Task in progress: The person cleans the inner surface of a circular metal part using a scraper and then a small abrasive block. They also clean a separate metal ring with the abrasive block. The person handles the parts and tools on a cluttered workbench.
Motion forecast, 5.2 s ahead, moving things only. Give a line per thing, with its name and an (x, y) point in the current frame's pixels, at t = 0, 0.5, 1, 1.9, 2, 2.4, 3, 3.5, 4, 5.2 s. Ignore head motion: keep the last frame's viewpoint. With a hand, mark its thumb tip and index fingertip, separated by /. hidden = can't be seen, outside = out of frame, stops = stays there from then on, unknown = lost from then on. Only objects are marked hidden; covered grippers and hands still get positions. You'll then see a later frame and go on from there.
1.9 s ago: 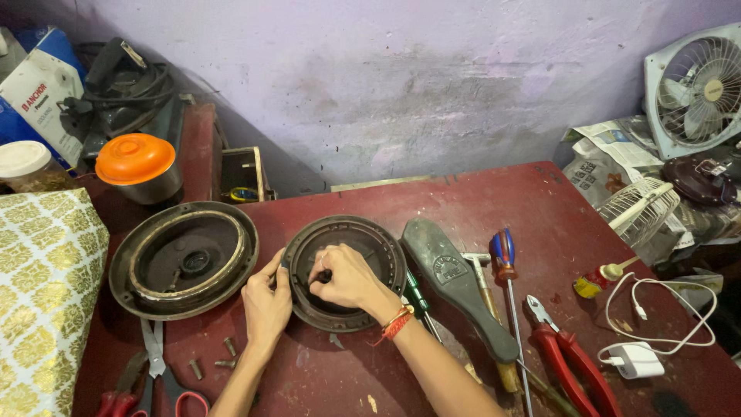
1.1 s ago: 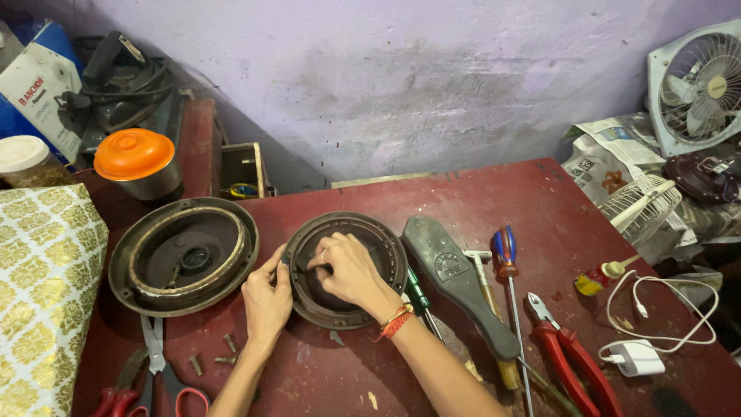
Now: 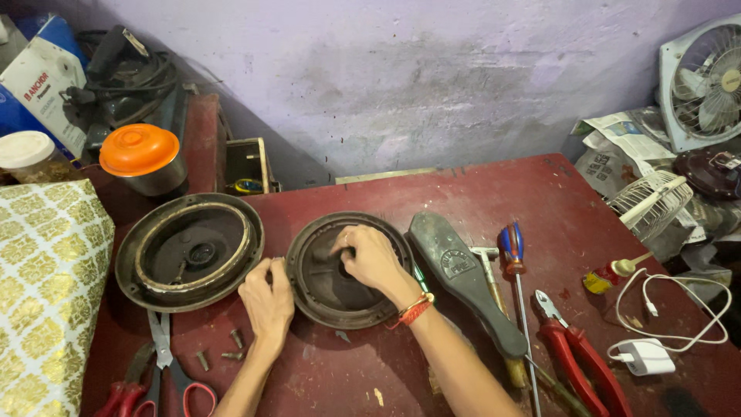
grey-green hand brush: (462, 276) (462, 276) (462, 276) (462, 276) (462, 276) (462, 276) (462, 276) (444, 269) (341, 252) (349, 265)
small dark abrasive strip: (345, 254) (338, 265) (335, 264) (346, 253) (348, 251) (345, 255) (463, 235) (461, 241) stops
left hand: (276, 259)/(277, 272) (289, 262)/(290, 253) (288, 263)/(289, 252) (288, 262)/(289, 251) (289, 263)/(290, 253) (288, 263)/(290, 251) (286, 261)/(285, 251) (285, 262)/(287, 252) (285, 261)/(285, 249) (285, 260)/(286, 244)
right hand: (348, 255)/(337, 253) (342, 264)/(335, 266) (336, 265)/(330, 264) (349, 247)/(343, 251) (355, 247)/(349, 248) (350, 253)/(345, 250) (463, 236)/(460, 229) (454, 311)/(474, 250) (404, 305)/(397, 253) (380, 308)/(385, 269)

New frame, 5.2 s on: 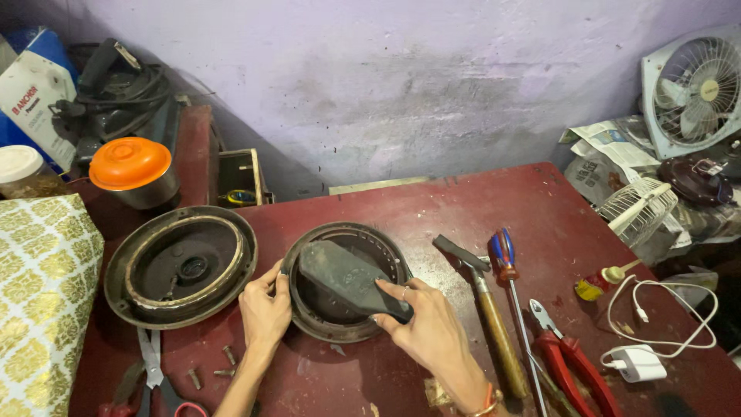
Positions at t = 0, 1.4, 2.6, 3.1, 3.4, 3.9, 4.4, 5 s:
right hand: (377, 318)/(381, 279) (371, 329)/(376, 285) (381, 334)/(377, 289) (373, 325)/(375, 283) (379, 330)/(381, 287) stops

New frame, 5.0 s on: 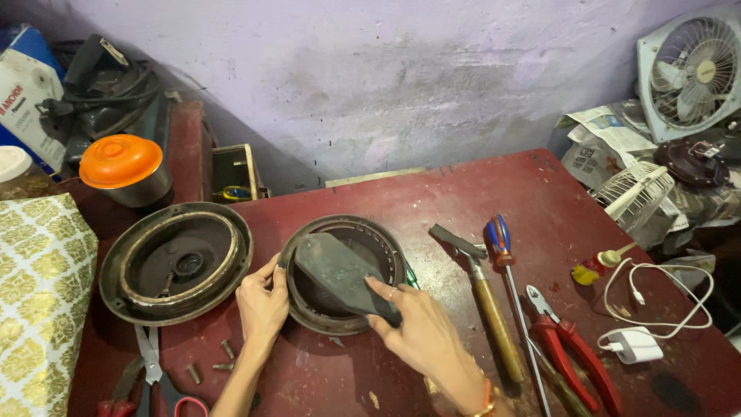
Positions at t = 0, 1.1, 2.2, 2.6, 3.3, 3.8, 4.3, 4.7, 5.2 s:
left hand: (278, 266)/(278, 251) (279, 267)/(277, 254) (278, 266)/(276, 251) (277, 265)/(277, 251) (279, 264)/(279, 250) (279, 265)/(279, 251) (278, 268)/(278, 253) (275, 263)/(277, 271) (275, 263)/(277, 250)

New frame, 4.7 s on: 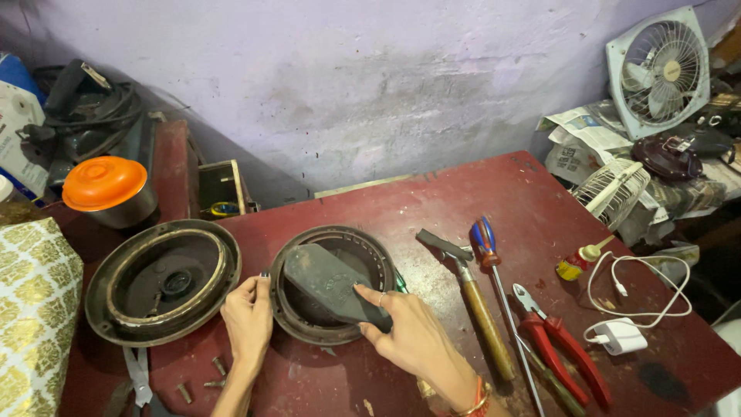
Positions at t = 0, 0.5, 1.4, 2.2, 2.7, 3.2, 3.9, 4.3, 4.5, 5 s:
left hand: (263, 276)/(266, 284) (263, 277)/(265, 263) stops

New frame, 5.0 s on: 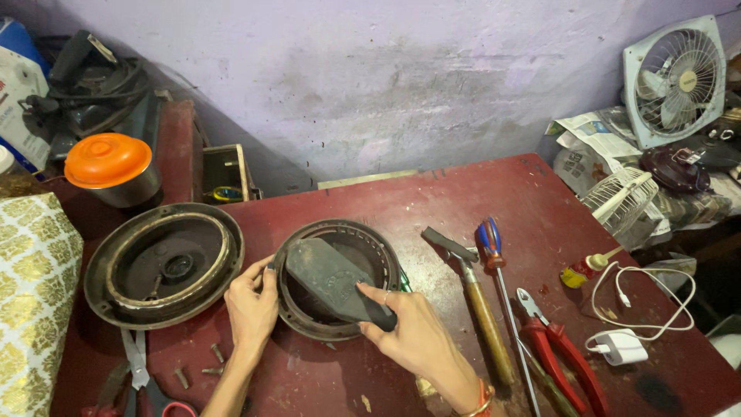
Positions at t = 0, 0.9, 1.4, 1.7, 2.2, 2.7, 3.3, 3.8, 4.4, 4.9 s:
grey-green hand brush: (336, 283) (436, 238) (439, 251) stops
small dark abrasive strip: (443, 242) (443, 242) (470, 233) (464, 233) (349, 244) (297, 254) (296, 252) (287, 268) (297, 255) (292, 265)
right hand: (364, 325)/(363, 282) (444, 263)/(455, 243) (480, 257)/(470, 239) (473, 257)/(474, 241) (367, 237)/(364, 204) (326, 262)/(310, 256) (326, 257)/(313, 252) (319, 269)/(301, 268) (326, 263)/(312, 256) (323, 272)/(319, 277)

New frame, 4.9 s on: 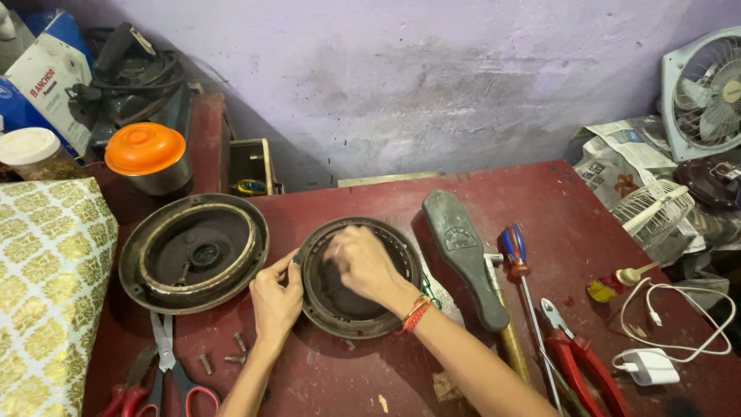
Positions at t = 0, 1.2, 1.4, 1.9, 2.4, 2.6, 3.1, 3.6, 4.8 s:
small dark abrasive strip: (332, 256) (328, 262) (338, 251) (336, 255) (332, 271) (339, 253) (333, 270) (334, 269) (338, 274)
right hand: (347, 267)/(343, 272) (343, 265)/(328, 263) (350, 257)/(338, 252) (349, 264)/(336, 258) (342, 272)/(326, 271) (350, 258)/(335, 252) (340, 270)/(325, 270) (339, 269)/(327, 269) (336, 277)/(329, 274)

